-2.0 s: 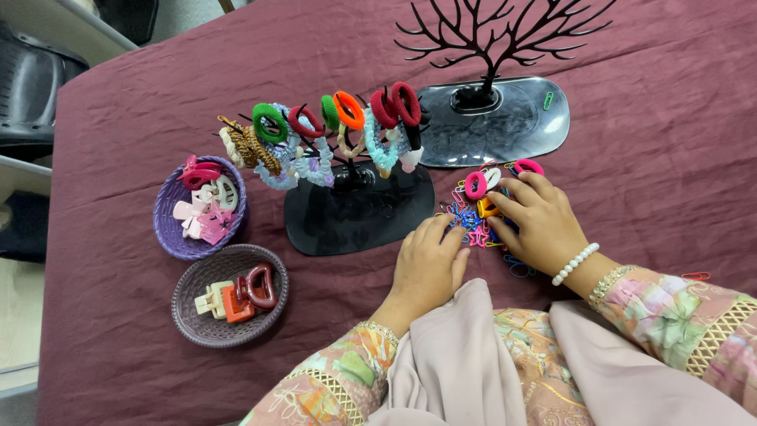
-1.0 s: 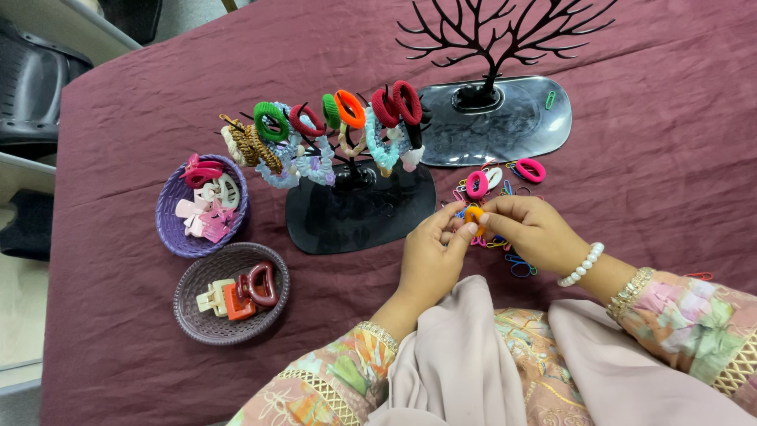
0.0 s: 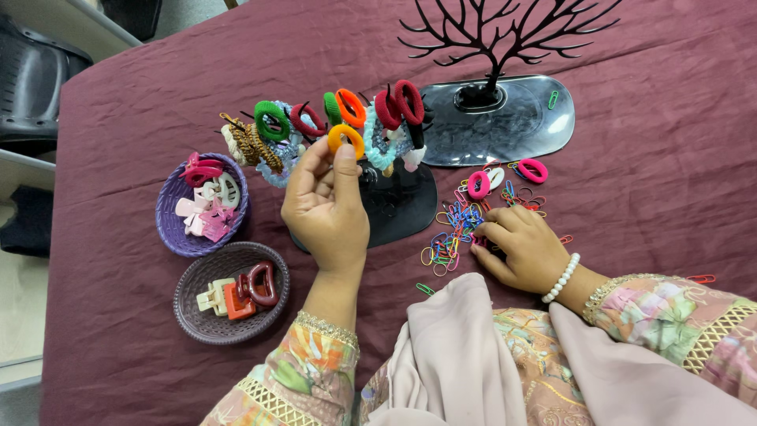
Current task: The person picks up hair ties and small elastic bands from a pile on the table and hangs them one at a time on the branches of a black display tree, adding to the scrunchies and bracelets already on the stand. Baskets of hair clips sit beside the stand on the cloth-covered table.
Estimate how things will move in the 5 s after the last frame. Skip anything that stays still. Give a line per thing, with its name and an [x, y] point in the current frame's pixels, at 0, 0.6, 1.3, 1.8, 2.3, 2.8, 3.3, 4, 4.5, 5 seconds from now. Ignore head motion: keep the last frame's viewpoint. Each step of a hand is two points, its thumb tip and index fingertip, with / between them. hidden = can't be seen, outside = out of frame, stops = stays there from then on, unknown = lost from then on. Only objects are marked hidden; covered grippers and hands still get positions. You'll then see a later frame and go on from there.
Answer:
yellow-orange hair tie: [345, 141] [311, 104] [303, 99] [311, 116] [312, 116] stops
left hand: [346, 151]/[334, 135] [305, 107]/[299, 97] [303, 96]/[287, 95] [322, 119]/[274, 103] [325, 122]/[260, 103] [343, 154]/[309, 141] [451, 244]/[434, 220] [461, 289]/[447, 230] [461, 284]/[447, 229] [459, 281]/[446, 230]
right hand: [476, 251]/[479, 235] [476, 251]/[479, 233] [477, 251]/[480, 234] [478, 250]/[481, 233] [477, 251]/[480, 234] [482, 248]/[482, 236] [537, 270]/[543, 207] [531, 196]/[563, 140] [537, 150]/[564, 100] [530, 144]/[546, 116]

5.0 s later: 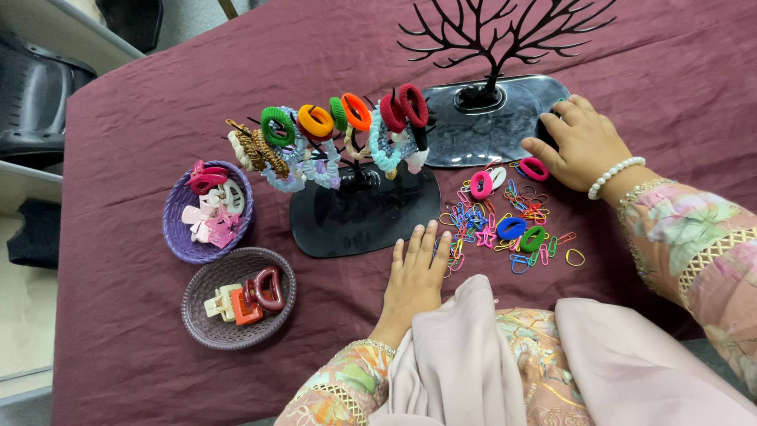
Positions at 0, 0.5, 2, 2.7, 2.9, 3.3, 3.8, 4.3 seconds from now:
pink hair tie: [533, 168] [518, 181] [510, 214] [506, 214] [502, 213] [502, 212] hidden hidden
pink hair tie: [481, 185] [481, 185] [481, 185] [481, 185] [481, 185] [481, 185] [461, 216] [455, 231]
right hand: [528, 146]/[543, 117] [505, 200]/[521, 163] [504, 223]/[506, 191] [514, 206]/[536, 168] [497, 224]/[510, 183] [491, 221]/[499, 179] [477, 244]/[477, 205] [463, 262]/[456, 212]

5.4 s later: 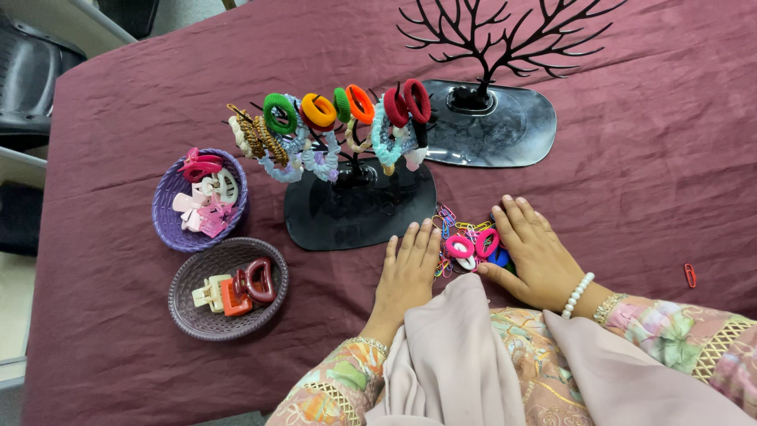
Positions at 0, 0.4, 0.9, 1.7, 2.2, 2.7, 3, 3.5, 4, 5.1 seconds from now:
pink hair tie: [486, 243] [475, 244] [473, 239] [471, 231] [446, 122] [429, 87] [436, 78] [414, 75] [414, 72] [421, 82]
right hand: [481, 268]/[498, 208] [470, 266]/[472, 211] [477, 252]/[469, 230] [481, 228]/[478, 211] [460, 117]/[459, 111] [445, 79]/[445, 73] [454, 69]/[456, 63] [427, 69]/[430, 63] [429, 65]/[430, 62] [437, 81]/[436, 75]

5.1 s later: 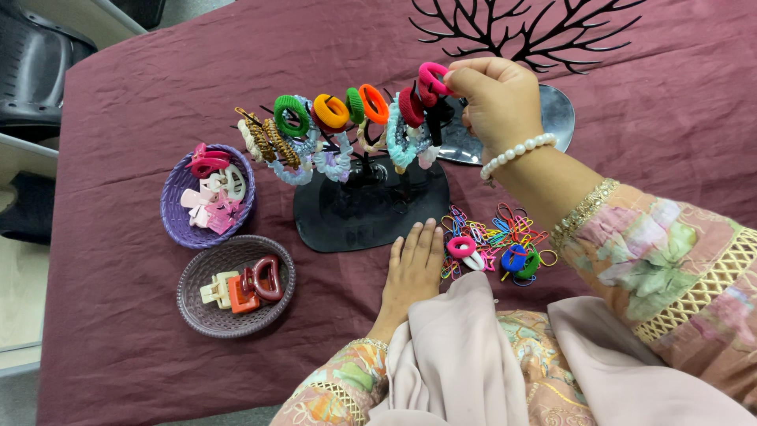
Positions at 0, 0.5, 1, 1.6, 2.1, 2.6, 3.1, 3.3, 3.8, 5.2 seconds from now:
pink hair tie: [435, 78] [438, 76] [463, 113] [463, 113] [465, 113] [471, 133] [443, 95] stops
right hand: [452, 76]/[450, 70] [462, 66]/[456, 76] [486, 96]/[477, 102] [468, 168]/[464, 121] [466, 156]/[455, 121] [473, 141]/[470, 133] [447, 97]/[448, 85] [456, 95]/[457, 81] [453, 103]/[451, 91] [461, 127]/[470, 98]

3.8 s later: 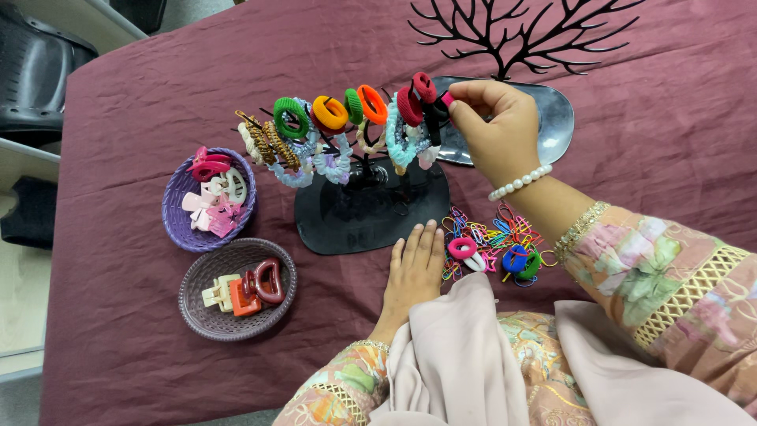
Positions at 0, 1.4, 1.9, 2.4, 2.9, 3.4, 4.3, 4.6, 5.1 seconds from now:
pink hair tie: [462, 247] [462, 247] [461, 255] [468, 227] [476, 214] [462, 200] [466, 197] [486, 218] [496, 219]
left hand: [449, 271]/[439, 230] [446, 268]/[438, 231] [446, 267]/[439, 230] [452, 272]/[442, 230] [445, 266]/[434, 229] [440, 263]/[435, 228] [451, 260]/[443, 226] [447, 255]/[442, 224] [447, 253]/[444, 224]
right hand: [452, 105]/[451, 93] [461, 128]/[469, 100] [458, 266]/[454, 232] [467, 237]/[461, 216] [474, 218]/[473, 196] [464, 201]/[463, 184] [469, 196]/[469, 182] [489, 216]/[482, 207] [492, 218]/[479, 205]

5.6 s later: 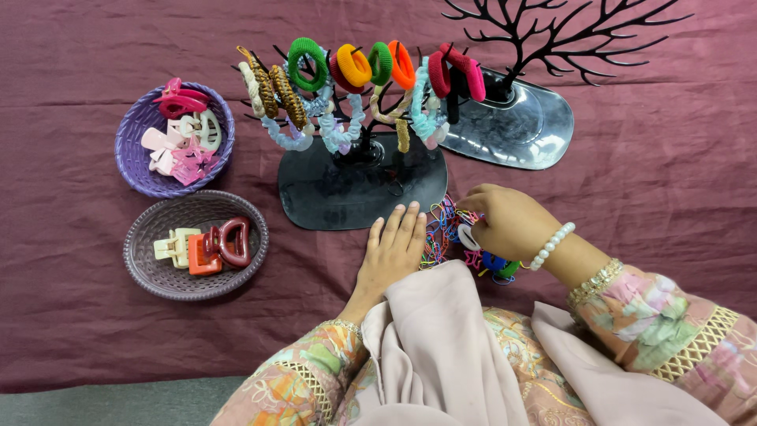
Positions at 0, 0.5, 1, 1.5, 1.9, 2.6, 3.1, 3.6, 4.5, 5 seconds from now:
pink hair tie: [475, 217] [428, 163] [427, 63] [430, 50] [428, 44] [424, 46] [420, 52] [418, 61] stops
right hand: [480, 228]/[461, 209] [432, 163]/[435, 147] [436, 57]/[436, 49] [446, 41]/[444, 29] [442, 34]/[438, 19] [439, 42]/[435, 30] [432, 44]/[425, 27] [432, 52]/[430, 47] [427, 114]/[451, 71] [470, 267]/[465, 225]

